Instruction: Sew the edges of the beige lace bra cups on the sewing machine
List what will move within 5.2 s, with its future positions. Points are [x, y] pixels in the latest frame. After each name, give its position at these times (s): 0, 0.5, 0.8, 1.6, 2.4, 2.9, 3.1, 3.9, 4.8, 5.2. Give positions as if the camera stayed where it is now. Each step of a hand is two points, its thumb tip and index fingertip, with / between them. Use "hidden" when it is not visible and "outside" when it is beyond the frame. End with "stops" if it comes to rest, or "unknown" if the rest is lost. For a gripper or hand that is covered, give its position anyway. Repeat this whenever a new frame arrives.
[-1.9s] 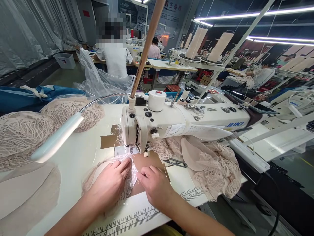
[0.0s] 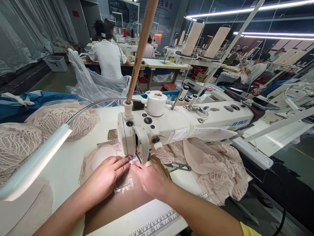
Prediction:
beige lace bra cup: [104, 164] [104, 162] [105, 162] [111, 187] [112, 187] [108, 188] [108, 188] [110, 189] [113, 176] [113, 176]
left hand: [121, 171]/[133, 166] [120, 165]/[132, 163] [119, 164]/[131, 161] [122, 173]/[127, 168] [125, 174]/[129, 165] unknown
right hand: [142, 173]/[133, 169] [141, 170]/[132, 164] [142, 169]/[132, 166] [140, 165]/[136, 164] [140, 171]/[135, 171] [131, 204]/[133, 197] [130, 206]/[133, 198] [143, 178]/[136, 177] [143, 170]/[136, 166] [141, 173]/[135, 170]

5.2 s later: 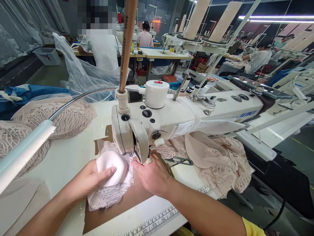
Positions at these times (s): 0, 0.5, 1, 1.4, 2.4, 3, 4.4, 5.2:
beige lace bra cup: [112, 174] [111, 173] [112, 168] [111, 165] [109, 162] [107, 157] [103, 159] [104, 158]
left hand: [119, 169]/[117, 175] [119, 168]/[116, 174] [118, 163]/[111, 175] [115, 163]/[113, 172] [101, 173]/[91, 181] [119, 168]/[123, 168] [120, 177]/[125, 175] [124, 177]/[129, 174]
right hand: [141, 169]/[135, 166] [141, 170]/[134, 166] [141, 166]/[133, 160] [141, 168]/[131, 158] [142, 167]/[132, 159] [137, 176]/[133, 176] [140, 172]/[133, 172] [138, 177]/[134, 177]

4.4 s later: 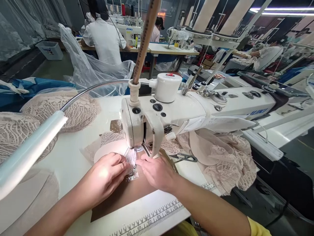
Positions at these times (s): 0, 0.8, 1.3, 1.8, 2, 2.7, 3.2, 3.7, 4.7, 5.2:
beige lace bra cup: [109, 152] [110, 152] [109, 150] [107, 151] [107, 150] [108, 149] [108, 149] [107, 142] [97, 139] [97, 139]
beige lace bra cup: [25, 195] [25, 195] [25, 195] [25, 195] [25, 195] [25, 195] [25, 195] [25, 195] [25, 195] [100, 207]
left hand: [126, 171]/[131, 169] [130, 170]/[134, 168] [130, 164]/[135, 160] [131, 159]/[133, 158] [130, 161]/[131, 159] [131, 168]/[137, 161] [131, 165]/[135, 162] [128, 157]/[132, 156] [48, 168]/[47, 155] [75, 230]/[84, 210]
right hand: [145, 167]/[138, 166] [143, 171]/[139, 170] [144, 172]/[139, 171] [146, 163]/[138, 160] [147, 160]/[138, 154] [146, 166]/[138, 164] [145, 165]/[138, 162] [145, 162]/[134, 155] [145, 163]/[136, 162] [144, 164]/[136, 164]

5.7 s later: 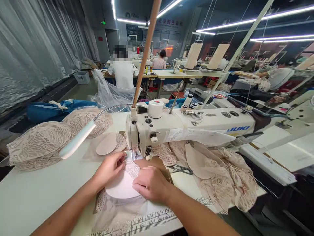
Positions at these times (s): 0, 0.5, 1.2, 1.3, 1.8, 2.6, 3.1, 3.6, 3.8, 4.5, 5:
beige lace bra cup: [122, 187] [128, 195] [124, 192] [123, 190] [117, 185] [115, 181] [113, 180] [112, 178] [112, 178] [113, 177] [114, 175]
left hand: [126, 162]/[127, 159] [133, 170]/[137, 169] [131, 172]/[135, 159] [131, 171]/[135, 161] [124, 166]/[131, 164] [128, 166]/[135, 164] [132, 173]/[138, 169] [129, 169]/[136, 164] [129, 169]/[135, 165] [130, 170]/[138, 163] [130, 168]/[137, 167]
right hand: [137, 183]/[141, 188] [141, 172]/[139, 170] [140, 170]/[137, 164] [139, 170]/[137, 164] [143, 169]/[141, 170] [143, 172]/[142, 175] [142, 168]/[138, 168] [143, 169]/[138, 165] [143, 165]/[140, 164] stops

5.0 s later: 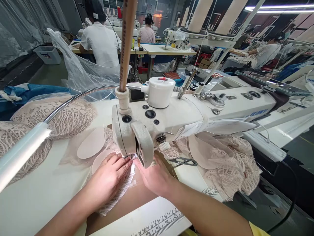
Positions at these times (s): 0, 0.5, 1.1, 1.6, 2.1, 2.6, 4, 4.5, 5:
beige lace bra cup: [108, 174] [108, 170] [108, 166] [108, 165] [108, 165] stops
left hand: [126, 171]/[134, 168] [123, 167]/[133, 162] [125, 175]/[132, 169] [123, 175]/[133, 169] [124, 176]/[132, 167] [124, 174]/[131, 166] [123, 184]/[133, 183] [122, 184]/[133, 182] [124, 182]/[133, 175]
right hand: [142, 165]/[135, 161] [142, 166]/[135, 163] [144, 167]/[136, 165] [144, 170]/[135, 171] [146, 172]/[136, 169] [146, 167]/[134, 161] [144, 180]/[136, 184] [143, 181]/[134, 183] [144, 184]/[140, 186]

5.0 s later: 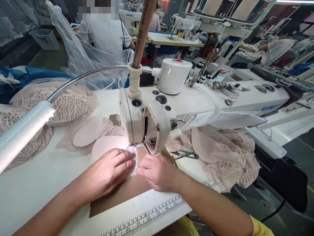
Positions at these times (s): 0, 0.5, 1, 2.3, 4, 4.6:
beige lace bra cup: [111, 151] [111, 149] [111, 149] [110, 142] [113, 166] [111, 168]
left hand: [127, 169]/[136, 164] [128, 161]/[133, 159] [128, 160]/[135, 156] [128, 159]/[135, 155] [132, 172]/[137, 164] [129, 167]/[138, 161]
right hand: [146, 173]/[142, 175] [146, 174]/[143, 175] [145, 171]/[143, 172] [147, 158]/[137, 152] [147, 155]/[141, 153] [144, 160]/[138, 159]

